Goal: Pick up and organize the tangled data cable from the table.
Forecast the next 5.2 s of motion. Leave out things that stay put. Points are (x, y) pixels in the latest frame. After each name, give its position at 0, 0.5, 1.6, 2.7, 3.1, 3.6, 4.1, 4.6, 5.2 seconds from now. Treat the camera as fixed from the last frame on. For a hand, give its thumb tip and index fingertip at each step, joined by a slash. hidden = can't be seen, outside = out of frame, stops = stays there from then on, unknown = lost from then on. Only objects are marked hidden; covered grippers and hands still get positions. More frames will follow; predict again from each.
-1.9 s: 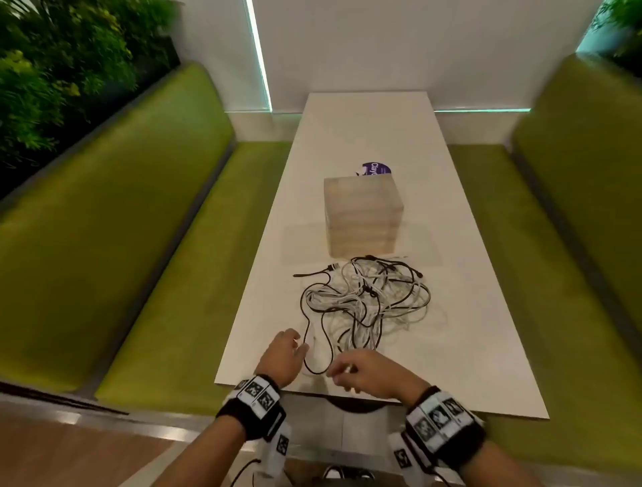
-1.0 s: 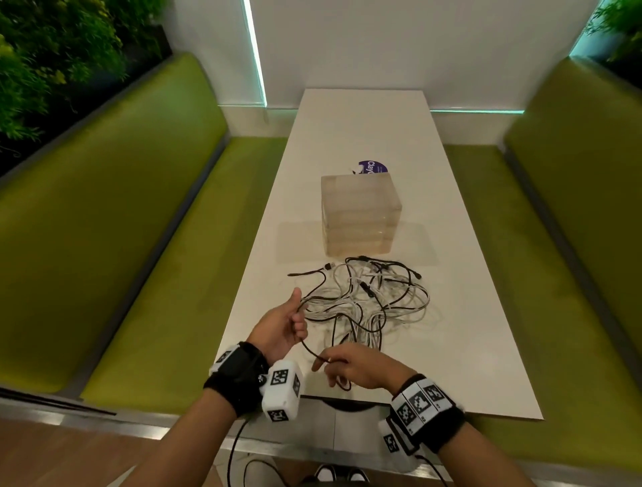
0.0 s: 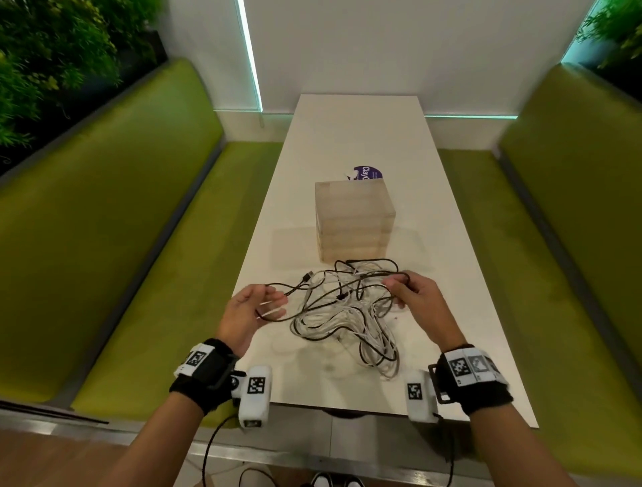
tangled black and white data cables: (346, 307) (346, 309) (350, 299) (357, 316) (344, 318) (359, 315) (349, 314) (355, 317) (359, 317)
left hand: (263, 286)/(275, 293) (286, 285)/(289, 318) (339, 316)/(355, 331) (293, 252)/(316, 272) (271, 241)/(281, 262) (320, 266)/(339, 276) (219, 221)/(234, 233) (336, 275)/(325, 289) (329, 267)/(329, 295)
right hand: (389, 281)/(384, 284) (400, 266)/(385, 274) (375, 286)/(376, 291) (332, 318)/(335, 313) (369, 295)/(363, 313) (335, 282)/(333, 305) (376, 301)/(375, 322) (354, 305)/(356, 320) (349, 296)/(345, 306)

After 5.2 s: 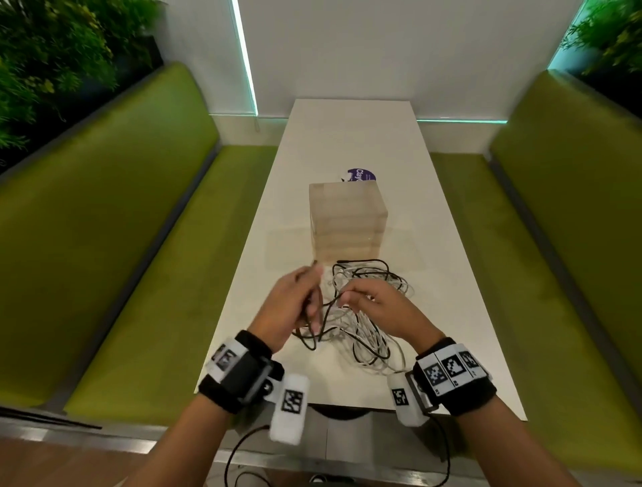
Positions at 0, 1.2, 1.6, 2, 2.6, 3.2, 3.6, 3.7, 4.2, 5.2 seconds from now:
left hand: (322, 264)/(321, 291) (319, 284)/(305, 305) (291, 269)/(310, 270) (308, 300)/(322, 273) (300, 292)/(311, 266) (292, 295)/(295, 302) (340, 291)/(356, 293) (340, 285)/(359, 286) (282, 230)/(295, 242) (253, 194)/(269, 206)
right hand: (342, 293)/(338, 303) (323, 278)/(307, 260) (336, 329)/(335, 332) (348, 419)/(345, 419) (352, 379)/(344, 369) (354, 322)/(353, 324) (344, 307)/(346, 301) (341, 307)/(348, 304) (364, 308)/(366, 315) (359, 404)/(359, 391)

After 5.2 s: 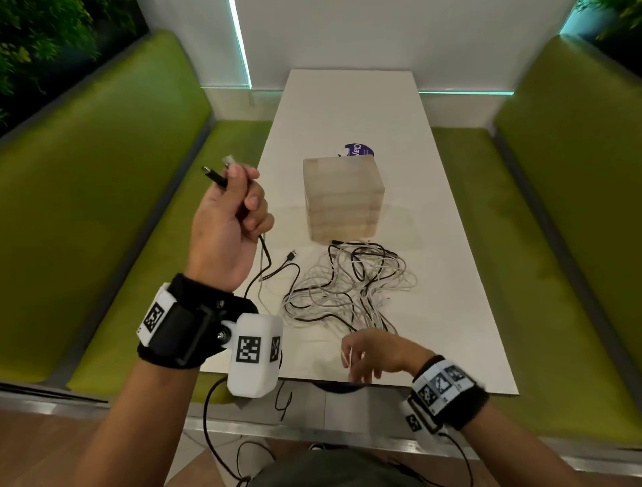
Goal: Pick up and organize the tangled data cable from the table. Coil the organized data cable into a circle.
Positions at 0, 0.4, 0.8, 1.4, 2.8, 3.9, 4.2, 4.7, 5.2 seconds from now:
left hand: (236, 166)/(253, 178) (257, 204)/(270, 221) (273, 253)/(284, 263) (338, 264)/(349, 279) (354, 248)/(361, 263) (327, 263)/(333, 245) (291, 253)/(295, 235) (296, 257)/(303, 257) (292, 261)/(300, 260)
right hand: (353, 380)/(352, 367) (334, 353)/(334, 351) (337, 333)/(336, 334) (334, 290)/(344, 283) (350, 282)/(350, 297) (333, 298)/(326, 289) (338, 359)/(333, 349) (357, 337)/(350, 330) (325, 331)/(319, 331)

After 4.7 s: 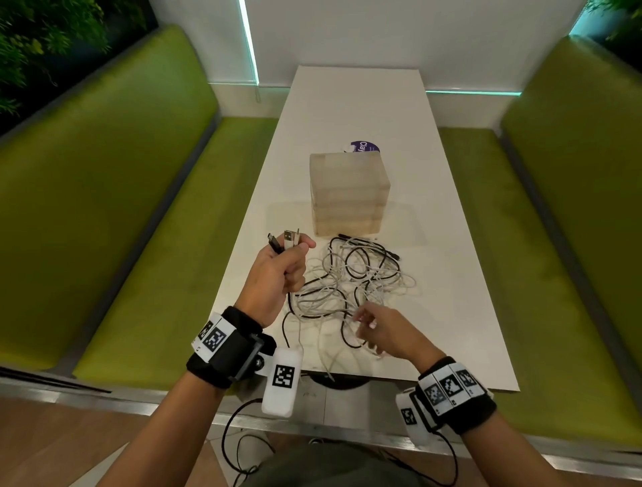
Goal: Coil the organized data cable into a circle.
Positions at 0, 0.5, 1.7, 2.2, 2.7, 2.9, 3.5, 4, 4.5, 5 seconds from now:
left hand: (303, 248)/(310, 248) (298, 252)/(306, 252) (326, 239)/(346, 241) (304, 228)/(318, 243) (274, 207)/(288, 227) (296, 205)/(304, 224) (336, 257)/(338, 265) (292, 210)/(297, 231) (338, 241)/(331, 263) (348, 267)/(334, 279)
right hand: (360, 330)/(353, 323) (328, 323)/(322, 323) (337, 271)/(337, 271) (332, 292)/(335, 290) (350, 272)/(350, 271) (321, 293)/(314, 270) (329, 256)/(325, 268) (339, 284)/(340, 298) (342, 263)/(337, 265) (340, 270)/(340, 264)

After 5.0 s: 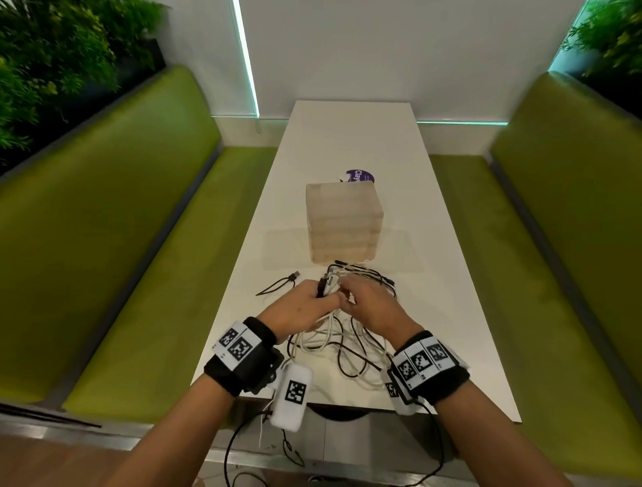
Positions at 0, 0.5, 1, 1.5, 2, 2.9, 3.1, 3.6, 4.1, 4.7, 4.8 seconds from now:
left hand: (342, 295)/(328, 308) (296, 234)/(287, 260) (359, 297)/(344, 304) (337, 279)/(316, 293) (318, 259)/(297, 272) (332, 311)/(307, 316) (332, 304)/(304, 313) (289, 256)/(289, 266) (264, 245)/(270, 259) (281, 257)/(293, 270) (281, 258)/(292, 273)
right hand: (335, 297)/(335, 291) (359, 304)/(354, 303) (348, 287)/(347, 270) (350, 298)/(349, 296) (358, 285)/(342, 260) (328, 322)/(328, 320) (324, 320)/(327, 320) (340, 423)/(338, 421) (341, 381)/(331, 381) (354, 315)/(349, 316) (357, 312)/(345, 319)

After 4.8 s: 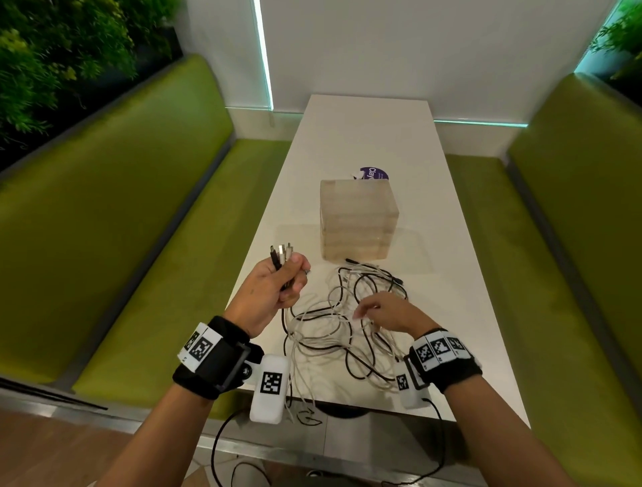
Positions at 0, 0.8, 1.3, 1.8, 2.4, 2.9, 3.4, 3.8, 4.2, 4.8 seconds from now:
tangled black and white data cables: (339, 321) (336, 323) (350, 327) (350, 328) (351, 329) (341, 328) (343, 327) (341, 326) (343, 329) (336, 327)
left hand: (297, 255)/(307, 270) (298, 259)/(305, 275) (331, 277)/(339, 293) (322, 281)/(332, 297) (293, 248)/(307, 262) (288, 244)/(305, 257) (294, 241)/(307, 252) (315, 256)/(318, 271) (347, 282)/(350, 297) (292, 246)/(294, 264)
right hand: (368, 312)/(356, 318) (352, 283)/(348, 288) (369, 282)/(360, 284) (360, 282)/(357, 280) (343, 316)/(340, 330) (366, 281)/(364, 301) (352, 317)/(366, 325) (358, 281)/(352, 287) (345, 299)/(345, 293) (370, 281)/(362, 283)

